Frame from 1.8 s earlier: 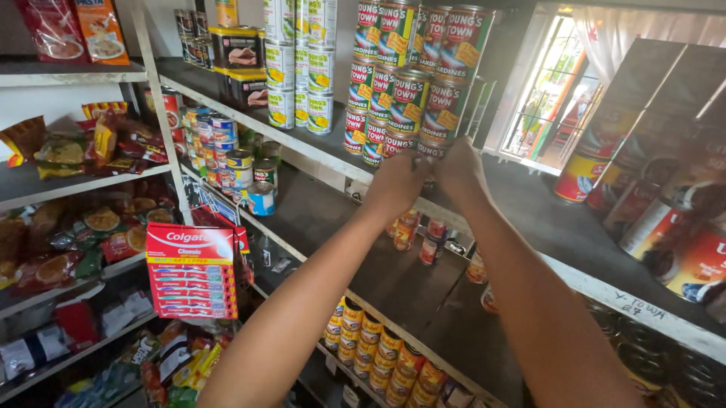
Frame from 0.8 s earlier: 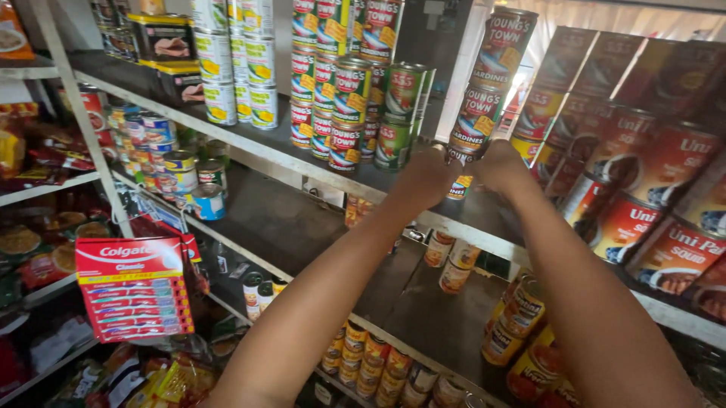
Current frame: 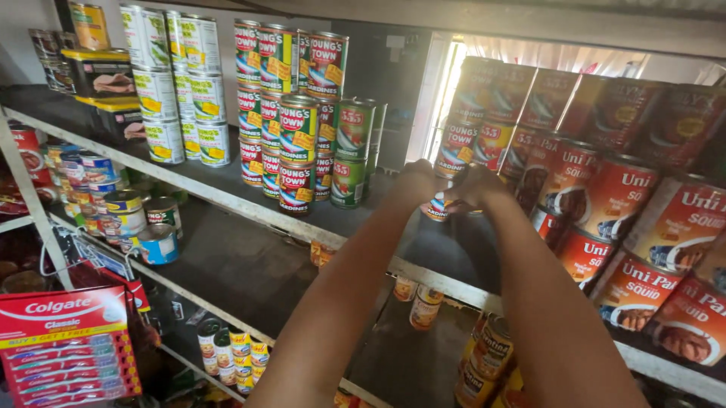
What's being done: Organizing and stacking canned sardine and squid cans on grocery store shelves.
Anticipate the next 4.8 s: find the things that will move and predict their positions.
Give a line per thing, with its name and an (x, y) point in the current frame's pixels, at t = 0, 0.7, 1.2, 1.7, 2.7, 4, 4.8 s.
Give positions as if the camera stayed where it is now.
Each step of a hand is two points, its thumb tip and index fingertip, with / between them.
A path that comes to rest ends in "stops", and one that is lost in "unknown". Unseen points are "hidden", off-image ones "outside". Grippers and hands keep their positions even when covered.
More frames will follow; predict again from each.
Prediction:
stack of two green 555 sardine cans: (353, 153) (353, 153) (353, 153) (353, 153) (353, 153) (364, 159) (452, 185)
left hand: (447, 181)/(431, 180) (445, 166)/(437, 163) (444, 165)/(439, 167) (444, 167)/(438, 166) (443, 179)/(447, 168) (301, 177)/(271, 143) (424, 197)/(417, 165)
right hand: (446, 203)/(454, 197) (440, 197)/(441, 189) (437, 203)/(438, 177) (436, 209)/(451, 171) (464, 194)/(459, 188) (352, 182)/(375, 177) (440, 202)/(458, 205)

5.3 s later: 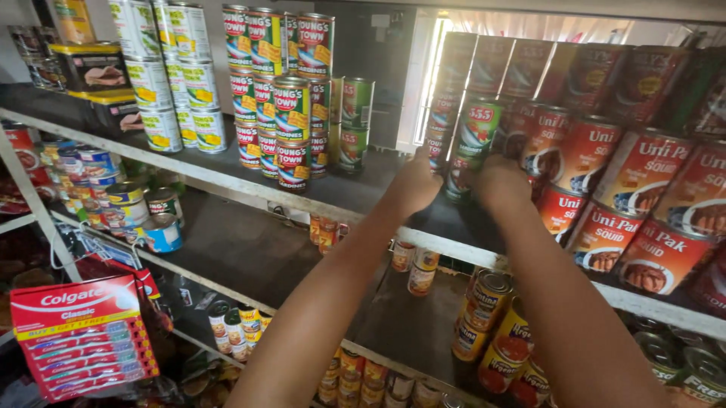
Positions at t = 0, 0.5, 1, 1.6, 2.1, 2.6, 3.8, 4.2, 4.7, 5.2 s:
stack of two green 555 sardine cans: (471, 150) (472, 152) (487, 146) stops
stack of two Young's Town sardine cans, green on red: (293, 136) (293, 136) (293, 136) (293, 136) (293, 136) (293, 136) (378, 156) (454, 164) (494, 164) (501, 164)
left hand: (437, 176)/(424, 144) (449, 167)/(446, 167) (476, 160)/(471, 154) (478, 161)/(462, 153) (441, 146)/(436, 136) (276, 135)/(267, 126) (369, 184)/(359, 181) (438, 189)/(425, 181) (475, 190)/(463, 183) (472, 182)/(470, 174)
right hand: (459, 178)/(479, 173) (456, 190)/(456, 186) (474, 188)/(473, 182) (479, 192)/(474, 174) (476, 190)/(477, 187) (357, 175)/(362, 165) (371, 193)/(392, 179) (448, 203)/(461, 196) (477, 202)/(498, 201) (497, 201)/(499, 203)

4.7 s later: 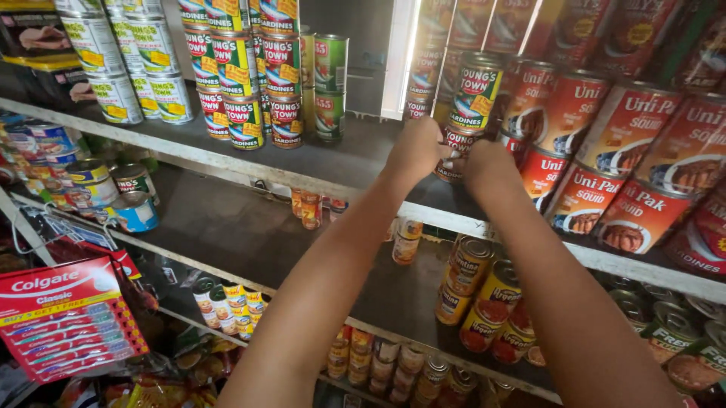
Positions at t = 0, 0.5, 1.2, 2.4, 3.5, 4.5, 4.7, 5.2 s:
stack of two Young's Town sardine cans, green on red: (467, 121) (475, 122) (484, 116) (486, 126) (462, 124) stops
stack of two green 555 sardine cans: (329, 91) (329, 91) (329, 91) (329, 91) (328, 90) (379, 105) (392, 103) (404, 104)
left hand: (449, 150)/(437, 143) (447, 142)/(445, 134) (452, 145)/(451, 138) (457, 137)/(458, 150) (329, 122)/(307, 69) (369, 122)/(358, 94) (384, 114)/(387, 112) (403, 114)/(397, 117)
right hand: (452, 163)/(474, 161) (471, 161)/(474, 163) (465, 163)/(460, 160) (457, 174)/(463, 164) (348, 129)/(365, 108) (382, 126)/(394, 121) (393, 124)/(401, 119) (398, 137)/(418, 144)

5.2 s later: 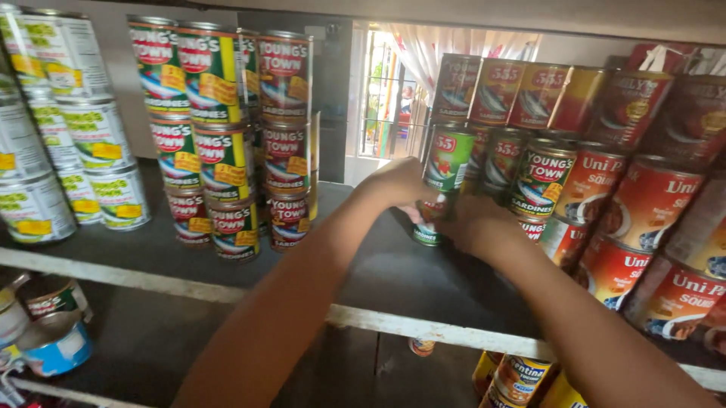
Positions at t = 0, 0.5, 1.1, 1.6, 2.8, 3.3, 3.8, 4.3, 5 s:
stack of two green 555 sardine cans: (440, 187) (445, 188) (456, 188) (461, 186) (469, 191) stops
stack of three red Young's Town sardine cans: (287, 152) (287, 152) (287, 152) (287, 152) (287, 152) (290, 162) (318, 160) (360, 160) (400, 153)
left hand: (437, 198)/(425, 198) (443, 200)/(424, 195) (443, 198)/(430, 198) (450, 196)/(440, 195) (288, 177)/(280, 144) (278, 241)/(264, 187) (307, 231)/(283, 181) (346, 188)/(318, 165) (381, 207)/(373, 191)
right hand: (435, 225)/(455, 229) (439, 235)/(442, 219) (432, 244)/(443, 224) (440, 241)/(451, 219) (377, 222)/(375, 212) (288, 231)/(292, 203) (312, 231)/(312, 225) (338, 240)/(339, 221) (381, 223)/(389, 212)

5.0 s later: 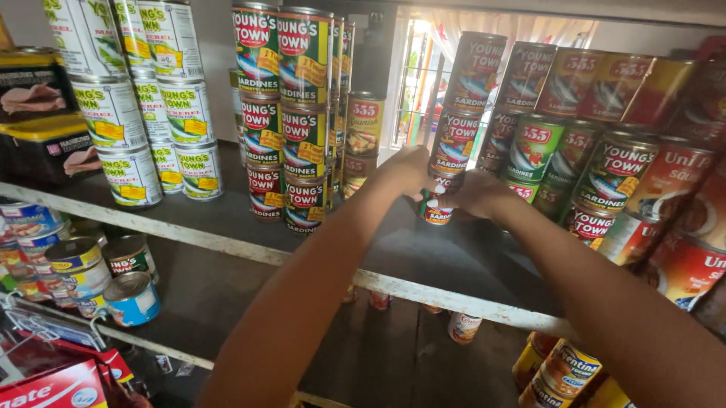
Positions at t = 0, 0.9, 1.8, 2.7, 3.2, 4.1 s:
right hand: (436, 203)/(442, 193) (442, 196)/(451, 194) (454, 203)/(459, 210) (448, 201)/(450, 192) (450, 197)/(453, 191) (449, 198)/(454, 185)

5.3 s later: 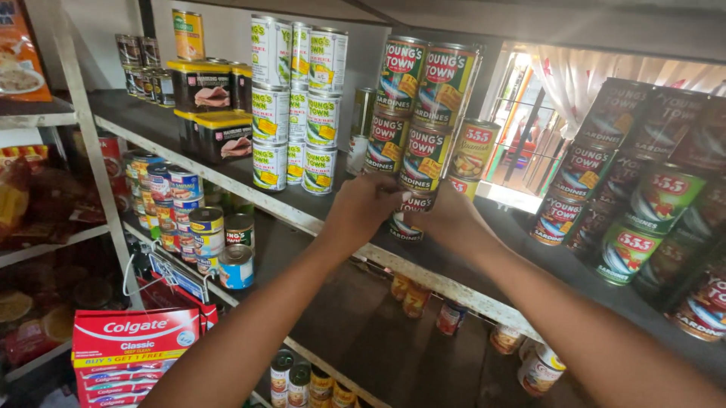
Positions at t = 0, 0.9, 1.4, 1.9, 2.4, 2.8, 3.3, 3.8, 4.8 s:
stack of three green Young's Town sardine cans: (427, 154) (543, 175) (547, 173) (547, 168) (541, 166) (540, 163) (536, 163) stops
left hand: (405, 195)/(396, 194) (523, 214)/(500, 208) (535, 208)/(516, 194) (532, 207)/(514, 198) (529, 207)/(510, 198) (533, 210)/(503, 189) (525, 210)/(507, 198) (525, 216)/(505, 198) (516, 223)/(508, 189)
right hand: (404, 219)/(410, 187) (516, 240)/(518, 220) (533, 230)/(543, 232) (535, 223)/(547, 223) (531, 242)/(529, 228) (530, 245)/(530, 223) (535, 238)/(535, 218) (533, 241)/(529, 218) (526, 246)/(531, 208)

